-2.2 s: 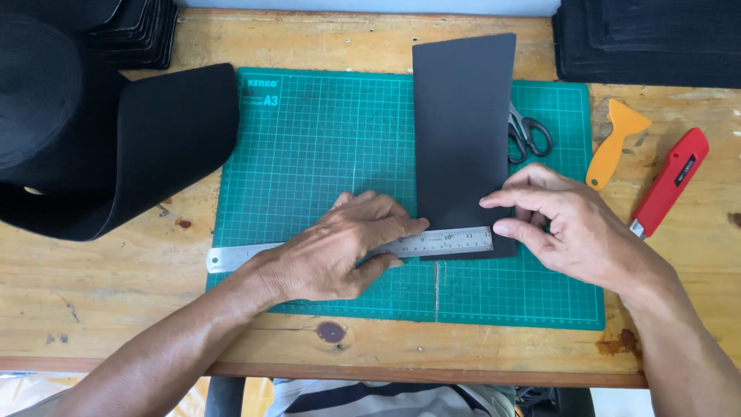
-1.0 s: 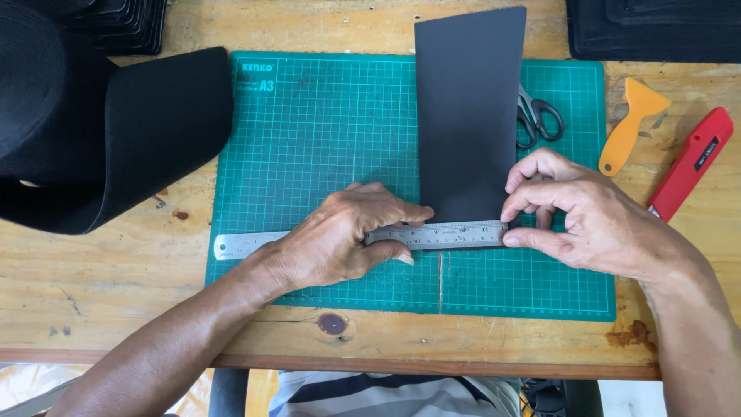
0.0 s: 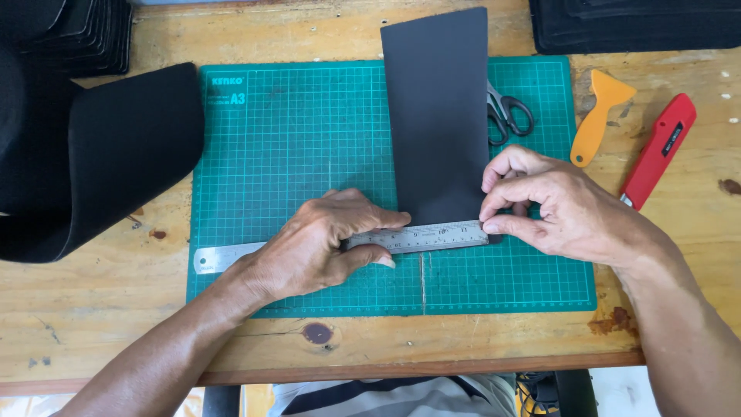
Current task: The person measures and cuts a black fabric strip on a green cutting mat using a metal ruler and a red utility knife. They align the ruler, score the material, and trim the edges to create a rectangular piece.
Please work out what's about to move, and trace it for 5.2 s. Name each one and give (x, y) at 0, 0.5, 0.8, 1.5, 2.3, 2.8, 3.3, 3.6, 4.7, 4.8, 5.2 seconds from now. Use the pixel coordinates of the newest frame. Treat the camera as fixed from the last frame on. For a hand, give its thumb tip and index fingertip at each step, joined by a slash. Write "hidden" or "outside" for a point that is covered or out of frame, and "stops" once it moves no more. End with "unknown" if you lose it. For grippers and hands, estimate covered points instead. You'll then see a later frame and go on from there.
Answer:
red utility knife: (656, 154) (656, 154) (656, 154) (656, 154) (656, 154) (656, 154) (656, 154) (656, 154) (732, 229) (706, 255) (535, 317)
left hand: (392, 263)/(408, 219) (391, 263)/(407, 220) (391, 263)/(407, 220) (392, 260)/(409, 225) (391, 260)/(410, 230) (397, 258)/(410, 245) (427, 242)/(460, 242) (434, 247)/(458, 243) (443, 250)/(482, 240) stops
right hand: (486, 229)/(485, 229) (486, 230)/(484, 229) (486, 229)/(484, 227) (485, 230)/(483, 228) (485, 230)/(482, 228) (478, 232)/(483, 233) (479, 229)/(485, 229) (564, 125)/(556, 125) (704, 248)/(701, 254) (682, 267)/(683, 259) (530, 314)/(535, 262)

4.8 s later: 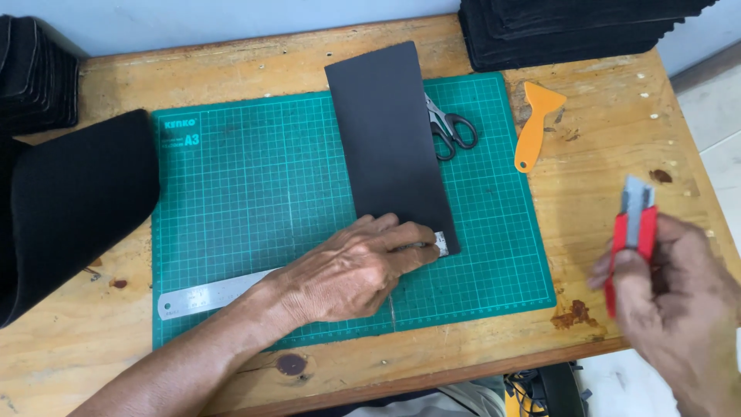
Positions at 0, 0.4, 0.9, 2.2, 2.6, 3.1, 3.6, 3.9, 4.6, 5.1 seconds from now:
red utility knife: (632, 243) (490, 320) (481, 312) (472, 309) (475, 314) (480, 309) (478, 309) (509, 285) (571, 236) (578, 251)
right hand: (617, 256)/(617, 249) (489, 316)/(488, 266) (478, 306)/(468, 257) (467, 316)/(452, 255) (473, 325)/(460, 260) (477, 302)/(466, 254) (476, 308)/(461, 252) (468, 316)/(454, 254) (569, 237)/(562, 195) (467, 241)/(451, 240)

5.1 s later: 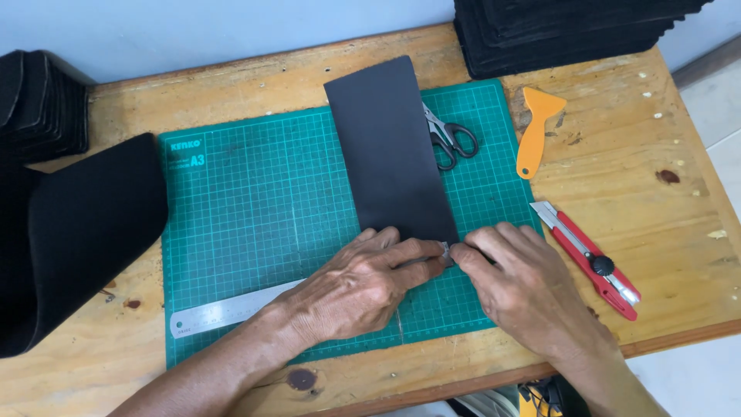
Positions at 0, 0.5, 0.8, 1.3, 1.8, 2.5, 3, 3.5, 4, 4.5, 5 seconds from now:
metal ruler: (313, 288) (303, 283) (301, 283) (303, 290) (279, 262) (266, 234) (269, 227) stops
black fabric strip: (391, 164) (394, 172) (402, 176) (403, 190) (395, 242) (416, 288) stops
left hand: (413, 273)/(448, 261) (400, 263)/(411, 236) (390, 247)/(393, 226) (392, 281)/(383, 251) (364, 224)/(363, 208) (344, 200)/(357, 172) (336, 188)/(338, 166) (311, 220)/(327, 199) stops
right hand: (470, 252)/(454, 251) (486, 260)/(457, 259) (492, 267)/(461, 268) (488, 280)/(474, 274) (495, 322)/(478, 320) (456, 275)/(449, 252) (398, 216)/(385, 175) (401, 218)/(392, 174) (402, 219)/(395, 173) (402, 220)/(394, 173) (399, 214)/(389, 189)

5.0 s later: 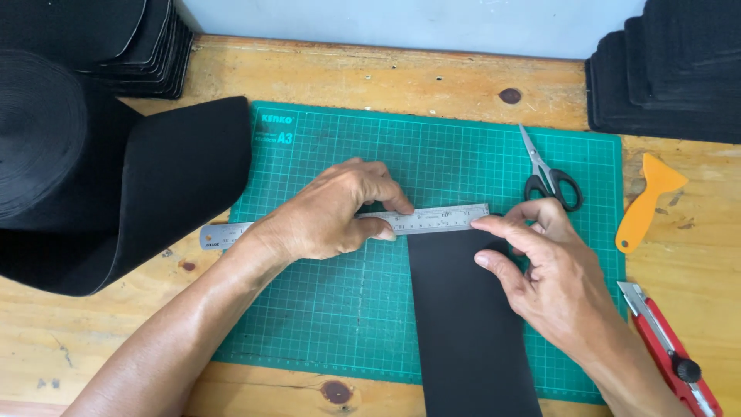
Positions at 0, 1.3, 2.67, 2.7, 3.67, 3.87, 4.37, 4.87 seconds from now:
red utility knife: (668, 349) (668, 349) (663, 346) (666, 345) outside outside (532, 139) (518, 141)
left hand: (390, 235)/(411, 217) (410, 221)/(451, 221) (429, 237)/(467, 233) (429, 237)/(467, 233) (447, 246)/(485, 227) (442, 250)/(482, 227) (442, 257)/(482, 230) (441, 256)/(483, 230)
right hand: (482, 254)/(475, 223) (482, 256)/(471, 229) (651, 365)/(654, 338) (652, 360)/(650, 337) outside (737, 218)/outside (515, 181)/(499, 131) (504, 185)/(489, 126)

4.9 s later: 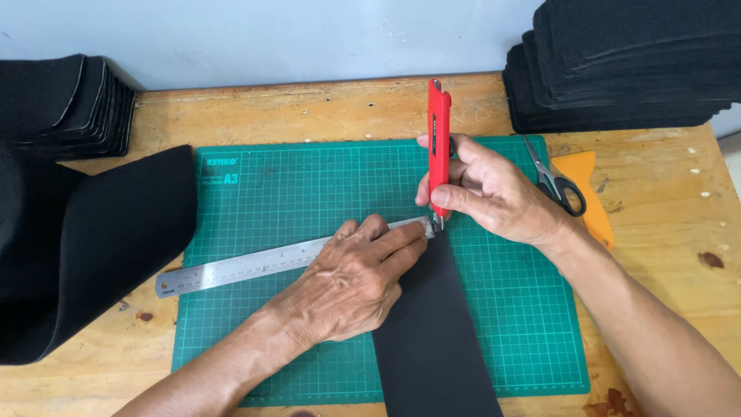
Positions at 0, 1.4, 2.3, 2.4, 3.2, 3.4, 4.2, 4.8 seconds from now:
left hand: (390, 269)/(424, 239) (397, 270)/(428, 237) (414, 266)/(431, 239) stops
right hand: (433, 195)/(415, 142) (429, 207)/(418, 167) (427, 204)/(419, 166) (428, 203)/(419, 164) (434, 201)/(419, 159) (432, 204)/(418, 161) (428, 209)/(420, 165) (435, 199)/(422, 157)

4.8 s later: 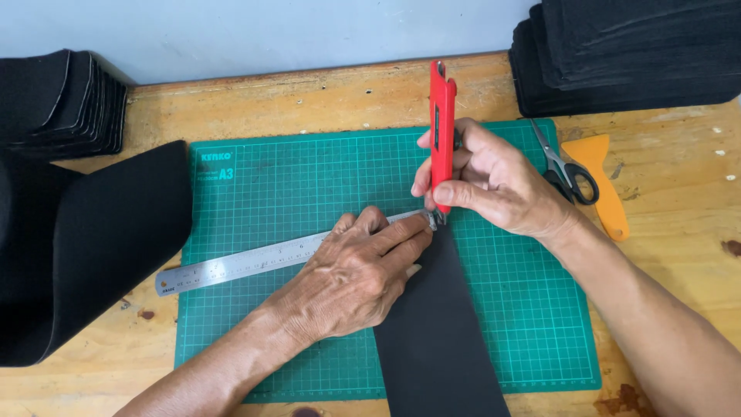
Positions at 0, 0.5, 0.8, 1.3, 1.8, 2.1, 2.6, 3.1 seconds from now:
red utility knife: (441, 139) (438, 144) (438, 144) (431, 147) (455, 104) (454, 148) (455, 155) (455, 155)
left hand: (416, 263)/(431, 232) (415, 262)/(432, 232) (416, 263)/(431, 232) (414, 262)/(430, 232) (416, 263)/(432, 233) (416, 265)/(433, 232) (414, 265)/(430, 231) (370, 250)/(365, 230)
right hand: (435, 190)/(421, 146) (433, 198)/(419, 155) (432, 198)/(420, 156) (429, 207)/(415, 159) (432, 167)/(431, 120) (452, 181)/(459, 129) (446, 226)/(445, 230) (462, 299)/(474, 269)

